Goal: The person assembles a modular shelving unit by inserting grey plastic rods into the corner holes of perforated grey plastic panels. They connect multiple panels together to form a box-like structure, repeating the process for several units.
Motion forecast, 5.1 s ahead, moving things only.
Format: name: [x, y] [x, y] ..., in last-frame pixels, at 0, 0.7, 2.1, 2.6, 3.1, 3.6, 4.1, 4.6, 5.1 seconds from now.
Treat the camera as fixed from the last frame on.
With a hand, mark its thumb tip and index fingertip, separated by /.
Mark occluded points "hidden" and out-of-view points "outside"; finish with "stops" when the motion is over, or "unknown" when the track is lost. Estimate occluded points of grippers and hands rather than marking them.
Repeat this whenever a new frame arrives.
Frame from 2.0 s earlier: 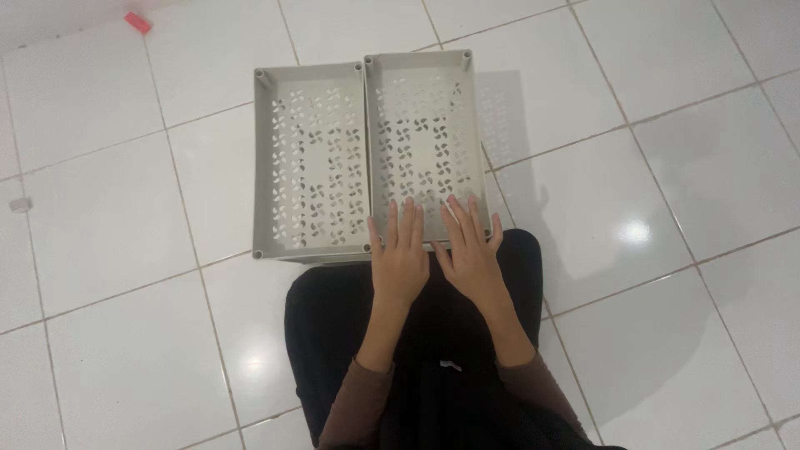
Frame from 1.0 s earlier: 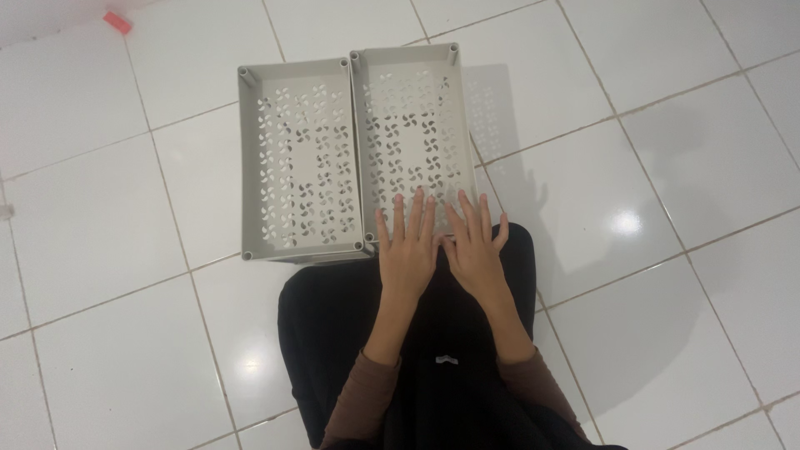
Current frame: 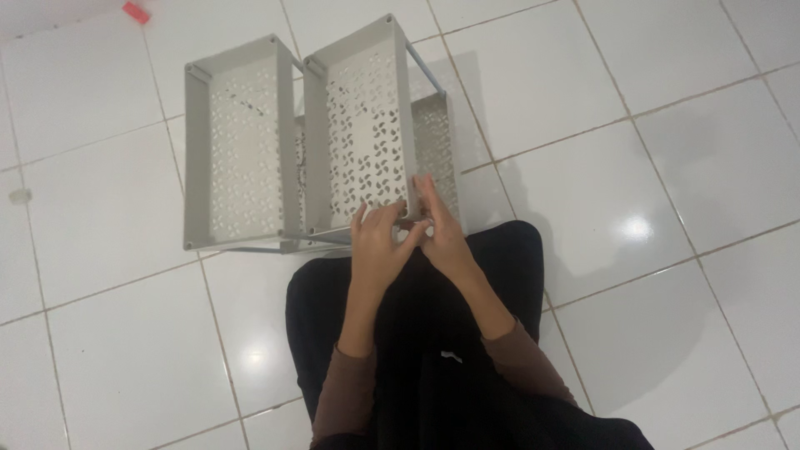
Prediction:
grey perforated plastic tray: [360, 131] [384, 121] [409, 118] [463, 136] [433, 112] [398, 148] [385, 157] [374, 166] [416, 162]
grey perforated tray with upright rods: [434, 156] [505, 157] [488, 195] [501, 252] [527, 201] [493, 222] [482, 216] [469, 221] [460, 249]
grey plastic rod: [425, 69] [456, 52] [509, 82] [593, 152] [534, 220] [455, 246] [452, 246] [440, 263] [426, 282]
left hand: [422, 224]/[403, 208] [378, 196]/[383, 200] [403, 181]/[393, 184] [375, 192]/[368, 193] [409, 188]/[393, 164] [430, 199]/[414, 202] [435, 199]/[420, 228] [420, 208]/[404, 237] [412, 244]/[396, 253]
right hand: [409, 224]/[432, 174] [400, 214]/[417, 204] [437, 212]/[425, 202] [582, 129]/[584, 127] [513, 204]/[523, 195] [432, 235]/[442, 226] [435, 243]/[443, 238] [424, 256]/[424, 250] [485, 215]/[503, 195]

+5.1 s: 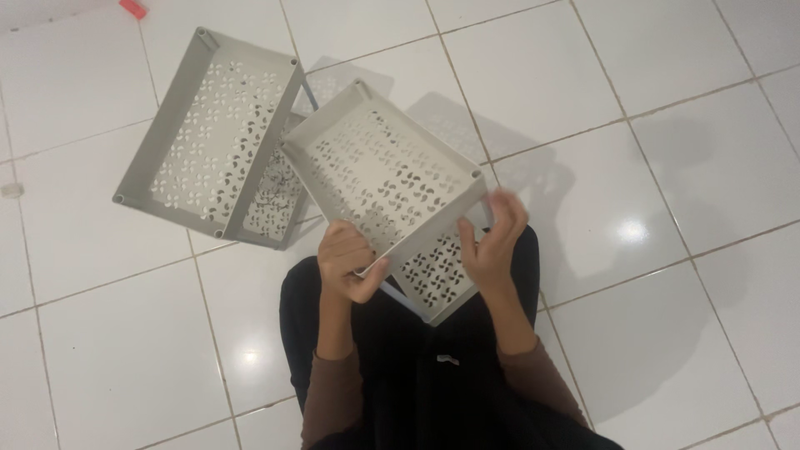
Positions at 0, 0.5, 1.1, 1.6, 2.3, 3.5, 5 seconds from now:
grey two-tier perforated rack: [218, 140] [218, 140] [218, 140] [218, 140] [218, 140] [218, 140] outside
grey perforated plastic tray: [381, 175] [393, 156] [394, 156] [395, 138] [411, 124] [458, 127] [458, 127]
grey perforated tray with upright rods: [431, 262] [428, 263] [453, 215] [433, 253] [411, 172] [412, 164] [412, 164]
grey plastic rod: [398, 296] [378, 286] [357, 275] hidden hidden hidden hidden
left hand: [383, 258]/[367, 266] [433, 222]/[414, 222] [461, 207]/[432, 241] [431, 221]/[426, 210] [438, 225]/[443, 216] [329, 213]/[322, 192] [256, 285]/[253, 270]
right hand: [461, 222]/[479, 202] [455, 223]/[460, 219] [439, 237]/[443, 223] [448, 223]/[454, 213] [461, 224]/[464, 214] [347, 212]/[348, 184] [285, 282]/[262, 276]

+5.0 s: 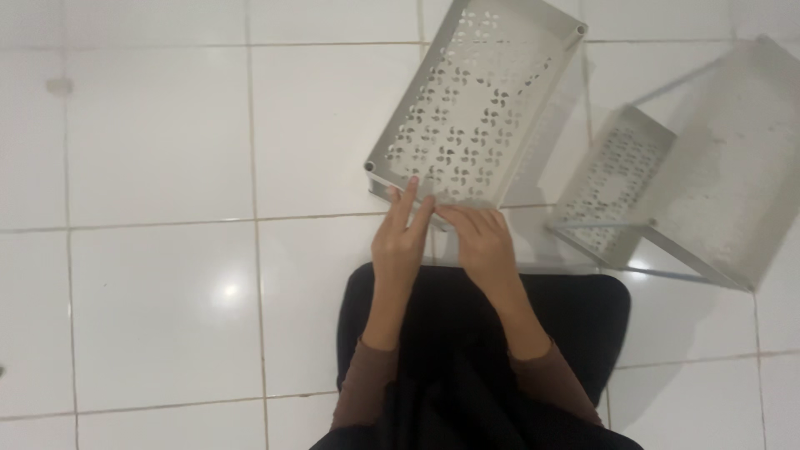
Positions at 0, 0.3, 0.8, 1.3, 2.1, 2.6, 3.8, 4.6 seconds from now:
grey two-tier perforated rack: [475, 106] [477, 188] [476, 246] [441, 202] [708, 269] stops
grey perforated plastic tray: [731, 162] [731, 162] [731, 162] [566, 175] [606, 168] [595, 159] [645, 269] [663, 249]
grey perforated tray with upright rods: [612, 185] [612, 185] [612, 185] [469, 261] [535, 274] [589, 284] [560, 374] [591, 343]
left hand: [419, 212]/[426, 196] [429, 248]/[438, 238] [400, 262]/[401, 255] [436, 238]/[445, 214] [521, 291]/[547, 260] [632, 278]/[623, 253] [580, 376]/[550, 370] [570, 282]/[583, 278]
right hand: [458, 222]/[441, 207] [471, 265]/[454, 254] [451, 290]/[447, 270] [483, 267]/[484, 256] [578, 314]/[633, 323] [599, 268]/[585, 262] [716, 354]/[680, 298] [606, 337]/[645, 318]

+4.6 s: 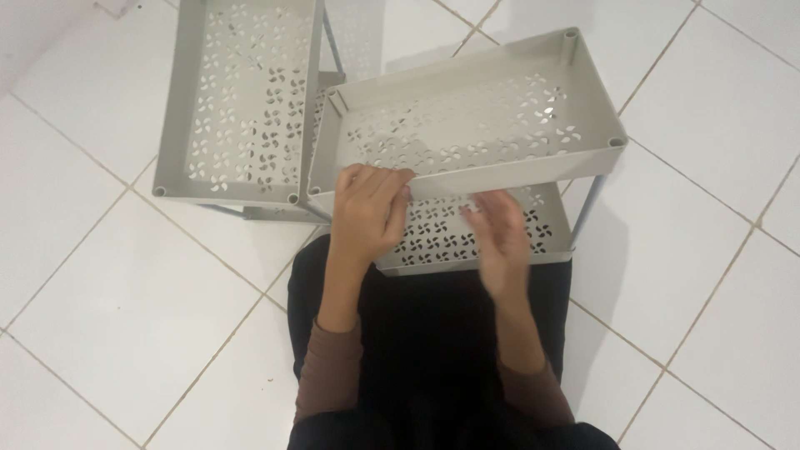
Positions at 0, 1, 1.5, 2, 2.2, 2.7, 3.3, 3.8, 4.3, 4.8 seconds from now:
grey perforated plastic tray: [462, 122] [439, 137] [432, 144] [435, 130] [428, 122] [388, 128] [362, 135] [380, 138] [448, 123] [443, 121]
grey perforated tray with upright rods: [469, 228] [489, 243] [494, 251] [477, 244] [452, 250] [432, 259] [413, 254] [418, 250] [429, 240] [442, 227]
left hand: [403, 189]/[409, 180] [464, 211]/[448, 240] [445, 245]/[427, 277] [408, 228]/[388, 253] [382, 232]/[368, 240] [419, 221]/[406, 220] [416, 216]/[373, 253] [415, 234]/[383, 260] [410, 285]/[371, 250] [422, 270]/[385, 249]
right hand: [474, 216]/[489, 183] [439, 271]/[459, 230] [442, 289]/[427, 282] [455, 280]/[449, 274] [516, 234]/[539, 214] [470, 243]/[482, 227] [443, 279]/[439, 270] [450, 291]/[434, 264] [554, 149]/[529, 120] [513, 126]/[513, 99]

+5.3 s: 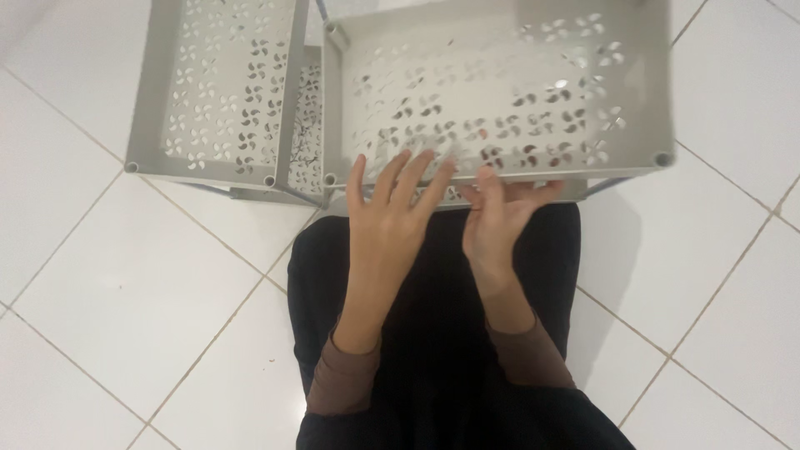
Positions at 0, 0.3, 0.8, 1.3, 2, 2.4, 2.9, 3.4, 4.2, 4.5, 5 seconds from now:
grey perforated plastic tray: [494, 90] [486, 108] [498, 119] [484, 133] [461, 132] [462, 147] [417, 175] [450, 194] [591, 63] stops
grey perforated tray with upright rods: [456, 196] [469, 203] [495, 223] [562, 229] [548, 235] [539, 242] [500, 237] [510, 221] [527, 193] stops
grey plastic rod: hidden hidden hidden [637, 175] [613, 175] [600, 204] [571, 263] [593, 290] [662, 268] [714, 299] [710, 237]
left hand: [422, 197]/[441, 167] [415, 200]/[433, 187] [439, 195]/[441, 188] [570, 246]/[534, 253] [541, 257]/[509, 271] [523, 275]/[485, 290] [385, 295]/[363, 308] [426, 345]/[386, 335] [603, 293]/[615, 261] [681, 284]/[723, 271] [703, 267]/[713, 262]
right hand: [483, 169]/[554, 149] [522, 201]/[564, 174] [584, 234]/[589, 235] [513, 251]/[544, 233] [503, 270]/[510, 249] [483, 287]/[472, 281] [507, 277]/[487, 233] [603, 289]/[621, 273] [707, 275]/[699, 255] outside [656, 295]/[676, 276]

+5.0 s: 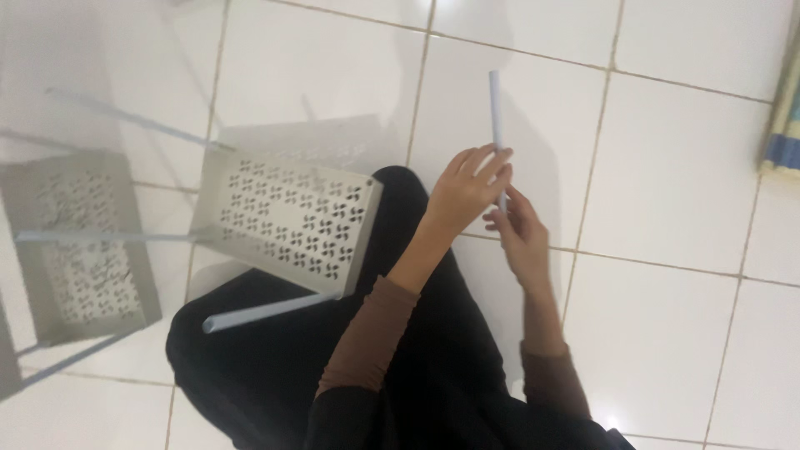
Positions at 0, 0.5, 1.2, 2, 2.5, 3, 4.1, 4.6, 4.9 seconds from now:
grey perforated plastic tray: [202, 102] [202, 102] [202, 102] [202, 102] [202, 102] [202, 102] outside [330, 45] [351, 34]
grey perforated tray with upright rods: [288, 219] [288, 219] [288, 219] [212, 200] [203, 188] [233, 214] stops
grey plastic rod: [498, 140] [509, 112] [493, 255] stops
left hand: [506, 170]/[508, 162] [489, 161]/[487, 138] [419, 177]/[410, 153] [281, 262]/[289, 254] [272, 254]/[277, 253] [352, 175]/[341, 147] [373, 143]/[373, 144] [369, 151]/[369, 153] [375, 147]/[377, 151]
right hand: [496, 210]/[503, 183] [483, 173]/[495, 155] [452, 170]/[463, 141] [309, 241]/[303, 243] [302, 244]/[301, 246] [360, 162]/[361, 151] [399, 137]/[387, 136] [404, 146]/[390, 147] [407, 143]/[397, 145]

